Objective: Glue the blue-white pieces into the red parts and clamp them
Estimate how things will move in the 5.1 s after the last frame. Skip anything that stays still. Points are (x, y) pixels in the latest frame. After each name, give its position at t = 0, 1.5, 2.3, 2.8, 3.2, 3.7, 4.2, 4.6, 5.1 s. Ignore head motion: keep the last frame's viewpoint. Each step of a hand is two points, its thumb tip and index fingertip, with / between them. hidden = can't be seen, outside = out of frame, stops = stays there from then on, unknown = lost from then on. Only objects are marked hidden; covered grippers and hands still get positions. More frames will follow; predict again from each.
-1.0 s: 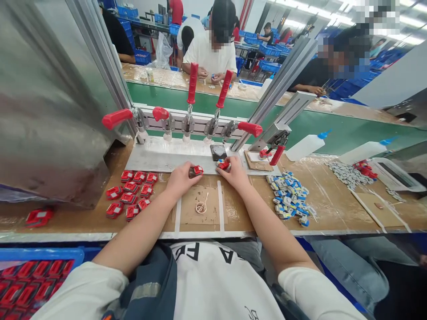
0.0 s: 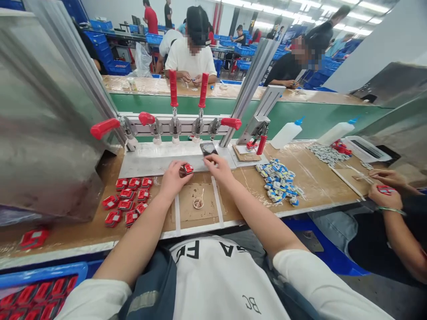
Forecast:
red plastic shell: (186, 169) (193, 181) (194, 181) (186, 172) (192, 171) (207, 176) (208, 177) (215, 152) (206, 144)
blue-white plastic piece: hidden hidden hidden hidden (274, 182) (221, 181) (214, 179) hidden hidden
thin wooden glue stick: hidden (203, 176) (204, 177) (219, 180) hidden hidden hidden hidden hidden
left hand: (189, 174)/(188, 166) (198, 188)/(196, 172) (197, 187)/(197, 174) (194, 177)/(184, 165) (200, 180)/(187, 165) (207, 187)/(204, 168) (207, 182)/(213, 173) (218, 160)/(218, 148) (211, 146)/(206, 142)
right hand: (202, 162)/(201, 165) (208, 174)/(211, 183) (210, 175)/(215, 184) (223, 182)/(226, 184) (273, 182)/(275, 180) (223, 184)/(217, 177) (215, 183)/(210, 170) (217, 159)/(212, 154) (211, 149)/(209, 145)

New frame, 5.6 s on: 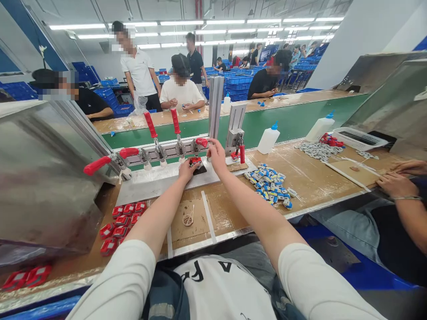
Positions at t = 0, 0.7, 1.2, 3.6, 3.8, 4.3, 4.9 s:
red-handled toggle clamp lever: (202, 142) (195, 159) (197, 160) stops
left hand: (199, 163)/(196, 159) (199, 163)/(196, 159) (199, 163)/(197, 160) (185, 195)/(187, 186) (184, 193)/(185, 184) (187, 196)/(188, 187) (192, 200)/(193, 192)
right hand: (208, 144)/(204, 140) (196, 161)/(198, 162) (196, 154)/(198, 155) (244, 147)/(247, 146) (243, 156)/(241, 158) (186, 216)/(197, 218) (203, 187)/(207, 198)

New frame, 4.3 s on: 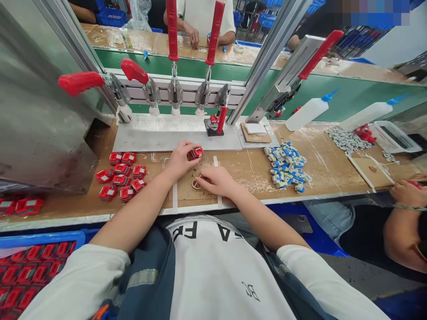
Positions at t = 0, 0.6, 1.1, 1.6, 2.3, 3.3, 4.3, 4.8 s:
red plastic shell: (195, 154) (200, 156) (201, 158) (200, 156) (195, 150) (207, 155) (258, 124) (261, 118)
thin wooden glue stick: hidden (214, 155) (214, 154) (214, 157) (198, 176) hidden hidden hidden
red-handled toggle clamp lever: (321, 54) (321, 54) (321, 54) (321, 54) (321, 54) (321, 54) (321, 54) (324, 45)
left hand: (198, 158)/(201, 147) (205, 163)/(206, 154) (207, 165)/(208, 156) (204, 164)/(207, 154) (201, 156)/(197, 145) (211, 166)/(207, 149) (261, 130)/(265, 120) (268, 125)/(263, 119)
right hand: (196, 178)/(207, 182) (223, 152)/(223, 165) (220, 150)/(221, 162) (221, 153)/(225, 163) (196, 181)/(205, 183) (229, 164)/(228, 155) (265, 128)/(256, 127) (313, 57)/(325, 43)

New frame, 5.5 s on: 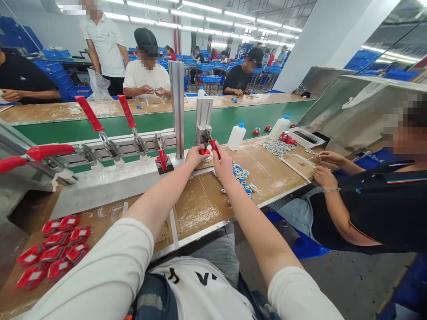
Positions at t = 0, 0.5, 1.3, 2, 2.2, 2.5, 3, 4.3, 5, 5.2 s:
red plastic shell: hidden hidden hidden (105, 216) (132, 203) (144, 200) (146, 202) (138, 197) (138, 192) (148, 200)
blue-white plastic piece: hidden hidden hidden hidden hidden hidden hidden hidden (218, 188) (198, 186)
red-handled toggle clamp lever: (163, 160) (163, 160) (167, 148) (159, 161) stops
left hand: (210, 156)/(205, 152) (198, 160)/(198, 154) (137, 137)/(142, 140) (107, 223)/(99, 225) (134, 209)/(135, 203) (149, 206)/(149, 198) (151, 206)/(152, 198) (145, 199)/(145, 192) (143, 198)/(139, 185) (152, 206)/(145, 190)
right hand: (214, 151)/(213, 141) (208, 160)/(217, 150) (164, 163)/(161, 155) (147, 224)/(158, 227) (144, 228)/(158, 229) (157, 197)/(167, 204) (155, 191)/(162, 199) (148, 218)/(157, 215) (214, 192)/(215, 188) (199, 189)/(196, 183)

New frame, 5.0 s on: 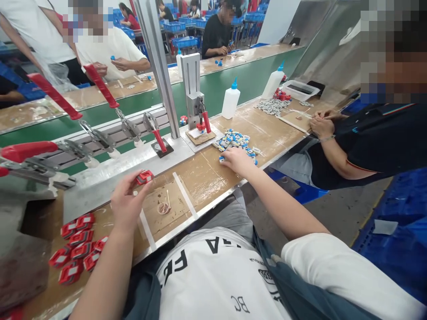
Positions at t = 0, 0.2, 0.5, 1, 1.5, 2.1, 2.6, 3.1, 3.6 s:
red plastic shell: (144, 178) (157, 182) (164, 186) (168, 188) (172, 176) (154, 153) (157, 146) (159, 143) (161, 143)
blue-white plastic piece: (222, 159) (204, 159) (179, 173) (176, 178) hidden hidden hidden hidden hidden
red-handled toggle clamp lever: (159, 141) (159, 141) (159, 141) (159, 141) (159, 141) (159, 141) (155, 129) (153, 133) (155, 143)
left hand: (151, 182)/(143, 171) (163, 187)/(151, 174) (168, 190)/(162, 183) (171, 190)/(168, 183) (174, 179)/(174, 166) (163, 157)/(155, 153) (165, 148)/(159, 144) (166, 144)/(160, 140) (166, 144)/(161, 140)
right hand: (219, 163)/(219, 160) (206, 161)/(201, 156) (180, 178)/(178, 172) (175, 184)/(174, 178) (176, 168)/(173, 171) (165, 143)/(168, 145) (153, 123)/(160, 127) (150, 125)/(160, 129) (160, 145)/(167, 142)

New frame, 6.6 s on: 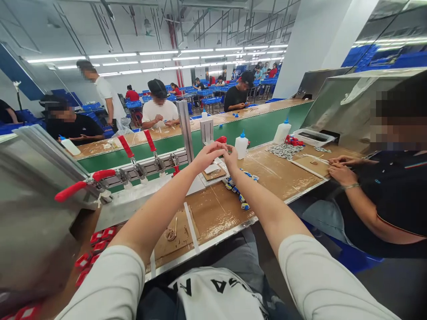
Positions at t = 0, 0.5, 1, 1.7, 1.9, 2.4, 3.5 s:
red plastic shell: hidden hidden (120, 259) (167, 211) stops
thin wooden glue stick: hidden hidden hidden (174, 223) (175, 205) (173, 205) (174, 208)
red-handled toggle clamp lever: (222, 140) (211, 127) (200, 140) stops
left hand: (225, 152)/(226, 152) (176, 169)/(182, 169) (119, 267)/(117, 261) (171, 216)/(168, 202) stops
right hand: (222, 151)/(223, 145) (213, 137)/(214, 130) (172, 226)/(185, 224) (170, 220)/(184, 221) (176, 199)/(186, 207) (174, 199)/(182, 207) (174, 202)/(183, 210)

